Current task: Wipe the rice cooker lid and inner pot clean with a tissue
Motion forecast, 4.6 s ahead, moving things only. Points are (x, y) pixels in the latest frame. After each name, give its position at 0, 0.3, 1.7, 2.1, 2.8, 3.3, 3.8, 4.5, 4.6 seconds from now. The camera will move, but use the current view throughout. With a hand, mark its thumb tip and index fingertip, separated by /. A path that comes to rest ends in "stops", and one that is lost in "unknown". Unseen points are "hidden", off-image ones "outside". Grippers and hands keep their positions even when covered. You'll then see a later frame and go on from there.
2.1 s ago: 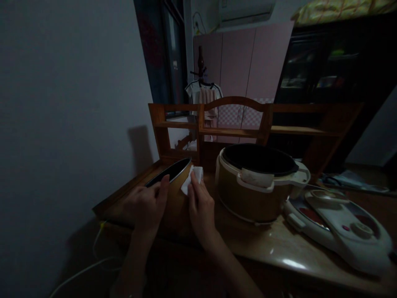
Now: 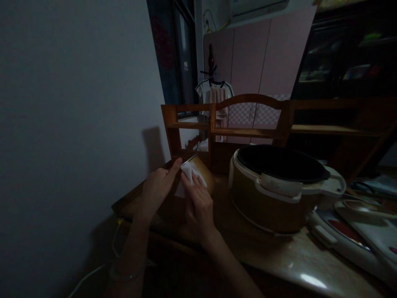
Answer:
gold inner pot: (185, 189) (185, 183) (178, 192) (178, 192) (177, 201) (176, 201) (178, 196) (180, 188) (181, 189)
white tissue: (189, 177) (180, 191) hidden (223, 184) (212, 177) (211, 176) (208, 179) stops
left hand: (182, 163)/(174, 186) (178, 162)/(170, 184) (168, 167)/(155, 187) (168, 168)/(154, 188) (167, 177)/(152, 196) (170, 172)/(155, 190) (174, 164)/(162, 182) (178, 158)/(168, 176) (179, 161)/(169, 179)
right hand: (192, 197)/(184, 174) (185, 208)/(168, 194) unknown

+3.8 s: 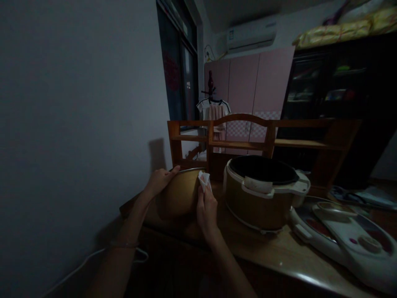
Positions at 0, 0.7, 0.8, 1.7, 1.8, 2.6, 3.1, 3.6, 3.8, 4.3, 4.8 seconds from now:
gold inner pot: (180, 195) (182, 189) (182, 190) (183, 197) (186, 193) (189, 190) (187, 190) (189, 189) (189, 189) (194, 186) (191, 191)
white tissue: (204, 180) (205, 181) (206, 182) (208, 189) (217, 188) (211, 172) (207, 174) (203, 178) (198, 181) (203, 207) (220, 179)
left hand: (178, 169)/(168, 183) (181, 165)/(172, 179) (182, 167)/(173, 181) (188, 176)/(186, 176) (188, 172)/(180, 178) (185, 186)/(178, 196) (184, 193)/(180, 204) (182, 184)/(178, 197) (181, 180)/(176, 194) (184, 179)/(174, 192) (180, 188)/(176, 198)
right hand: (202, 189)/(201, 176) (202, 190)/(202, 176) (203, 192)/(203, 178) (209, 200)/(207, 187) (216, 197)/(214, 187) (209, 181)/(210, 169) (208, 184)/(207, 173) (206, 189)/(203, 179) (201, 193)/(195, 183) (210, 213)/(203, 206) (220, 186)/(215, 180)

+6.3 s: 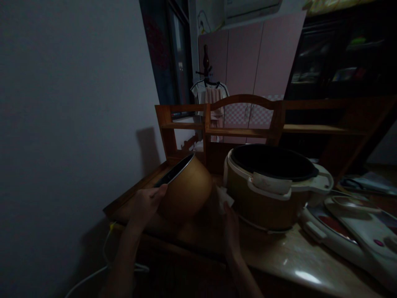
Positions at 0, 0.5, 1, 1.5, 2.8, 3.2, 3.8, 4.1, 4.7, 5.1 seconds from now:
gold inner pot: (184, 189) (186, 190) (187, 193) (187, 197) (177, 196) (180, 194) (184, 194) (184, 194) (179, 200) (177, 198)
white tissue: hidden (222, 194) (226, 210) (233, 217) (196, 210) (193, 212) (183, 219) (181, 221) (195, 186) (202, 169)
left hand: (165, 186)/(154, 202) (176, 191)/(175, 200) (187, 203)/(180, 210) (192, 216)/(181, 224) (156, 211)/(157, 215) (153, 215)/(158, 204) (174, 191)/(163, 193) (171, 183)/(163, 196) (161, 187)/(155, 200) (162, 180)/(154, 194)

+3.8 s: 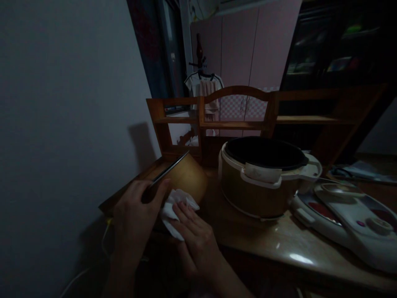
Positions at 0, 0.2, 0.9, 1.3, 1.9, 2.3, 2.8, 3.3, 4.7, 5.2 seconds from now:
gold inner pot: (177, 187) (178, 187) (173, 193) (170, 192) (168, 186) (168, 188) (167, 190) (166, 191) (169, 191) (171, 191)
white tissue: (177, 211) (175, 213) (188, 178) (195, 162) (186, 181) (214, 177) (197, 163) (190, 174) hidden (206, 177)
left hand: (166, 185)/(156, 187) (164, 177)/(156, 190) (154, 182)/(148, 194) (154, 175)/(147, 189) (150, 162)/(149, 171) (148, 166)/(148, 171) (149, 169)/(150, 174) (151, 168)/(151, 172) stops

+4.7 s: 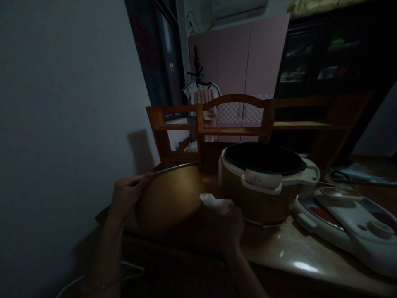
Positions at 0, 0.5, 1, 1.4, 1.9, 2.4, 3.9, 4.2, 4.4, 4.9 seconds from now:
gold inner pot: (170, 199) (172, 199) (173, 193) (174, 193) (176, 194) (178, 191) (176, 192) stops
white tissue: hidden (207, 184) (204, 208) (213, 217) (223, 224) (225, 225) (219, 220) stops
left hand: (150, 176)/(150, 179) (153, 176)/(153, 179) (156, 169)/(154, 175) (158, 170)/(156, 178) (166, 169)/(163, 179) (167, 167)/(164, 176) (163, 168)/(160, 175) stops

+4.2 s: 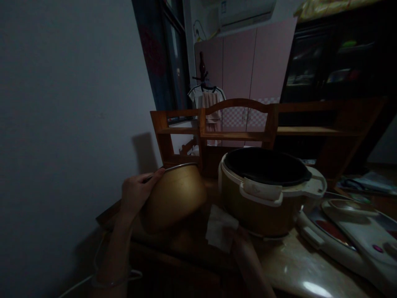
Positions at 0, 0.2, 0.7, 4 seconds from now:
white tissue: (221, 228) (220, 229) (220, 230) (221, 219)
right hand: (226, 228)/(222, 226) (227, 230)/(223, 229) (229, 229)/(222, 227) (219, 234)/(220, 216)

